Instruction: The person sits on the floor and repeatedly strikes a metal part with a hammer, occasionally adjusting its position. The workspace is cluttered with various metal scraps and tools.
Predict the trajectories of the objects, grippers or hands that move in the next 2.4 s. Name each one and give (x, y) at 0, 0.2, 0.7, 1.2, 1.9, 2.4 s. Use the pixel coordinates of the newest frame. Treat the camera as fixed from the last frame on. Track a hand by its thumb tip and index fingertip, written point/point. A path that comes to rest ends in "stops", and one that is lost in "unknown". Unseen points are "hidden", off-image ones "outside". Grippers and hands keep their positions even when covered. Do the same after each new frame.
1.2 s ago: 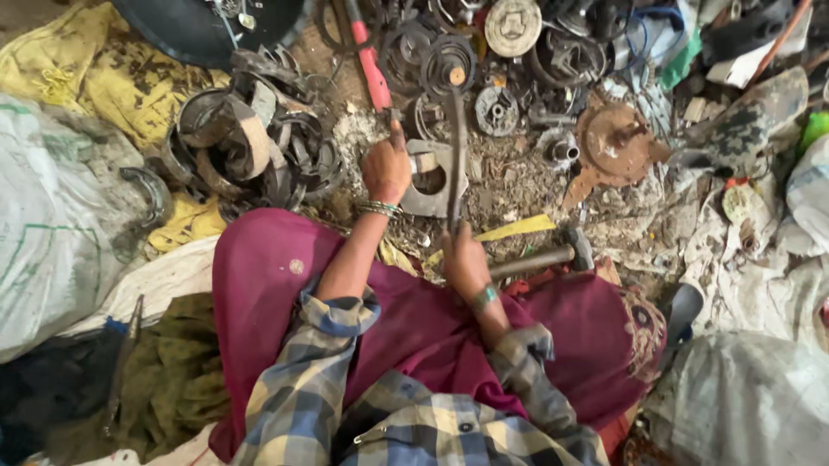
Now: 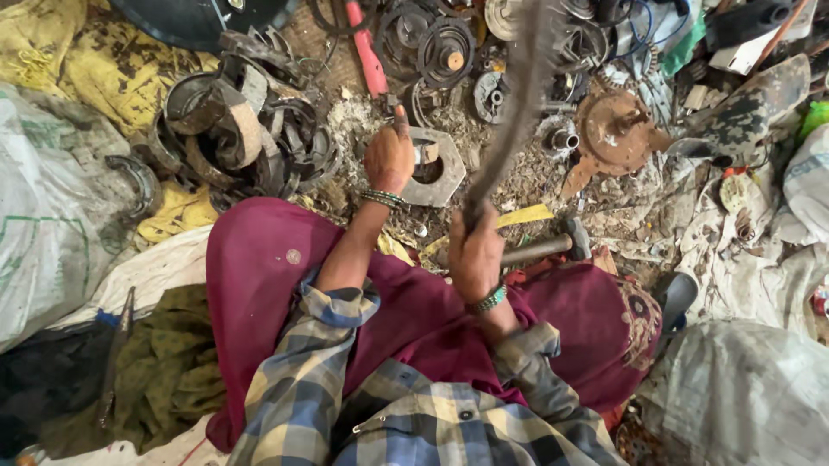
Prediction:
long curved metal blade: (514, 123) (428, 138) (434, 153) (476, 192) (479, 210) (486, 218)
small curved brake shoe: (398, 119) (399, 117) (392, 115) (393, 138) (397, 162) (428, 199)
left hand: (403, 111)/(403, 143) (399, 108)/(402, 148) (393, 106)/(393, 143) (381, 108)/(380, 134) (403, 157)/(396, 158) (437, 206)/(427, 200)
right hand: (459, 221)/(473, 213) (442, 215)/(458, 206) (438, 224)/(454, 219) (465, 248)/(468, 249) stops

